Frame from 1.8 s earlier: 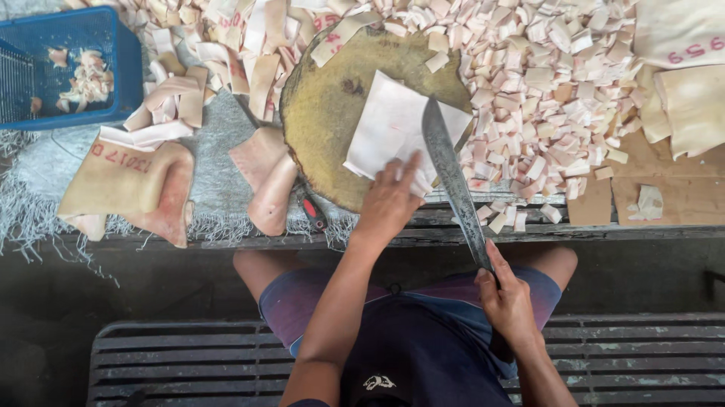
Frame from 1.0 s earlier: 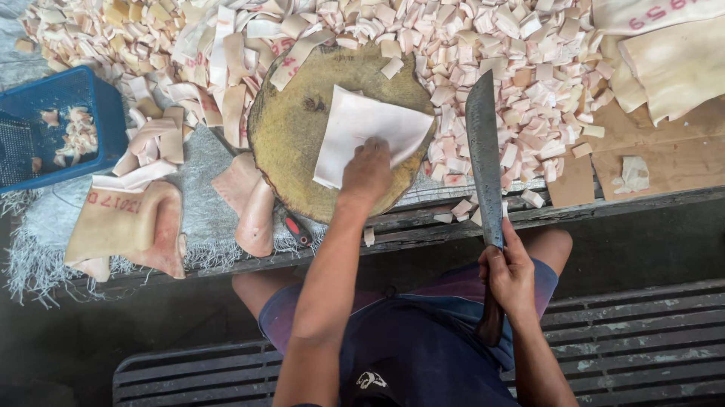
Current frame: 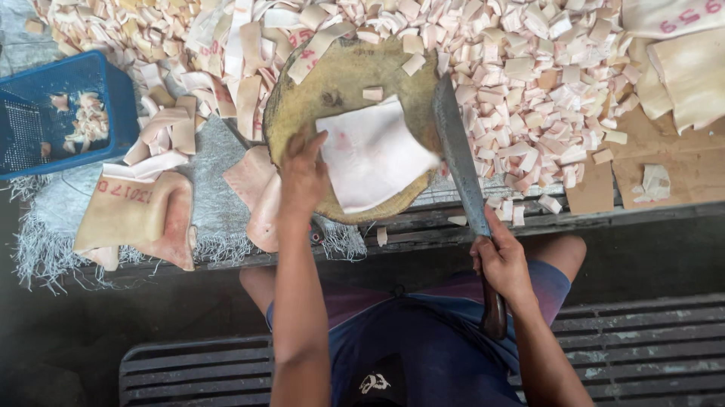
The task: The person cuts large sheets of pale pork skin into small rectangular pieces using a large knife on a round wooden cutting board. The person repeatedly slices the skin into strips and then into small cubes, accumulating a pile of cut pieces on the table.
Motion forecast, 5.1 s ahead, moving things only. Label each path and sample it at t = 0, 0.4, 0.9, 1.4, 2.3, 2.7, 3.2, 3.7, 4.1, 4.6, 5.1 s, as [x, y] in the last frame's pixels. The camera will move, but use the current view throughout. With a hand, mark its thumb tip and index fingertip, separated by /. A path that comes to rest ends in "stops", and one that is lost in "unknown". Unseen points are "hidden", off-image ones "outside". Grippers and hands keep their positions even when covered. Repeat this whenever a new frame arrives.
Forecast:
large machete-like knife: [468, 190] [455, 193] [422, 187] [418, 149] [384, 188] [411, 146] [407, 182] [408, 173] [391, 173] [391, 193] [381, 186]
pale pork skin sheet: [372, 154] [367, 153] [324, 175] [319, 179] [295, 211] [292, 211] [292, 216] [307, 182] [299, 186] [296, 195] [304, 207]
left hand: [324, 155]/[327, 125] [363, 168]/[320, 154] [340, 190]/[316, 177] [338, 195]/[318, 179] [340, 221]/[321, 205] [342, 229]/[323, 213] [340, 233]/[330, 214] [354, 192]/[330, 188] [350, 200]/[324, 186] [348, 210]/[330, 185] [355, 222]/[334, 197]
right hand: [480, 241]/[485, 206] [472, 250]/[476, 216] [451, 250]/[450, 213] [465, 243]/[469, 210] [427, 249]/[418, 214] [444, 233]/[452, 211] [441, 250]/[438, 215] [439, 240]/[436, 205] [437, 240]/[431, 205] [438, 261]/[429, 226] [422, 244]/[413, 208]

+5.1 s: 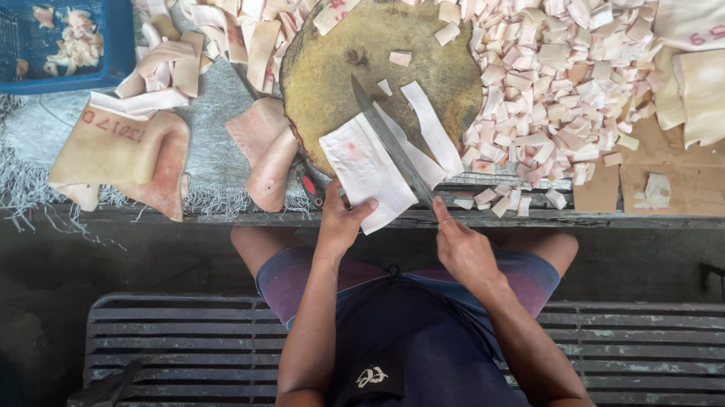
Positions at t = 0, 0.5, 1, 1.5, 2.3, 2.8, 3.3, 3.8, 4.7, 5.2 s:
large machete-like knife: [406, 166] [409, 159] [401, 150] [461, 165] [506, 179] [502, 184] [523, 147] [481, 159] [496, 133] [525, 140]
pale pork skin sheet: [367, 172] [374, 178] [384, 176] [351, 114] [406, 88] stops
white pork skin strip: [432, 128] [432, 128] [432, 128] [432, 128] [432, 128] [445, 138] [430, 149] [424, 159] [427, 158] [431, 154]
white pork skin strip: [416, 156] [416, 156] [416, 156] [416, 156] [422, 149] [409, 127] stops
left hand: [374, 201]/[353, 173] [374, 204]/[352, 174] [367, 199]/[356, 173] [335, 136]/[312, 109] [381, 147]/[371, 138] [440, 162]/[458, 130] [426, 164]/[418, 137] [426, 172]/[417, 150] [410, 171]/[405, 157] [425, 163]/[420, 148]
right hand: [440, 230]/[438, 192] [443, 226]/[441, 187] [432, 224]/[433, 180] [478, 212]/[484, 173] [508, 229]/[519, 195] [502, 233]/[514, 198] [524, 231]/[546, 200] [494, 235]/[504, 197] [503, 240]/[518, 205] [513, 233]/[536, 207]

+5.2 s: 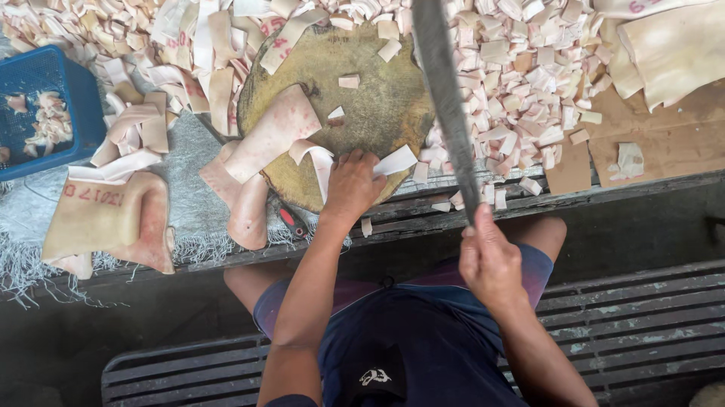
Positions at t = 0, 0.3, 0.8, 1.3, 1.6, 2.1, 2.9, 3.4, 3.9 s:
large machete-like knife: [458, 141] [422, 157] [418, 164] [405, 163] [451, 142] [427, 162] [465, 179] [436, 152] [415, 163]
white pork skin strip: [318, 157] [318, 157] [318, 157] [318, 157] [318, 157] [324, 170] [391, 166] [377, 166] [374, 172]
left hand: [382, 176]/[375, 162] [384, 174]/[378, 159] [374, 187]/[369, 163] [383, 186]/[374, 165] [387, 181]/[373, 164] [332, 183]/[330, 143] [381, 161]/[378, 161] [388, 181]/[380, 155] [386, 179]/[379, 157]
right hand: [467, 230]/[478, 203] [452, 233]/[451, 195] [448, 228]/[447, 191] [439, 243]/[436, 203] [468, 236]/[482, 206] [457, 250]/[460, 210] [480, 233]/[483, 196] [464, 227]/[467, 191] [450, 227]/[448, 188]

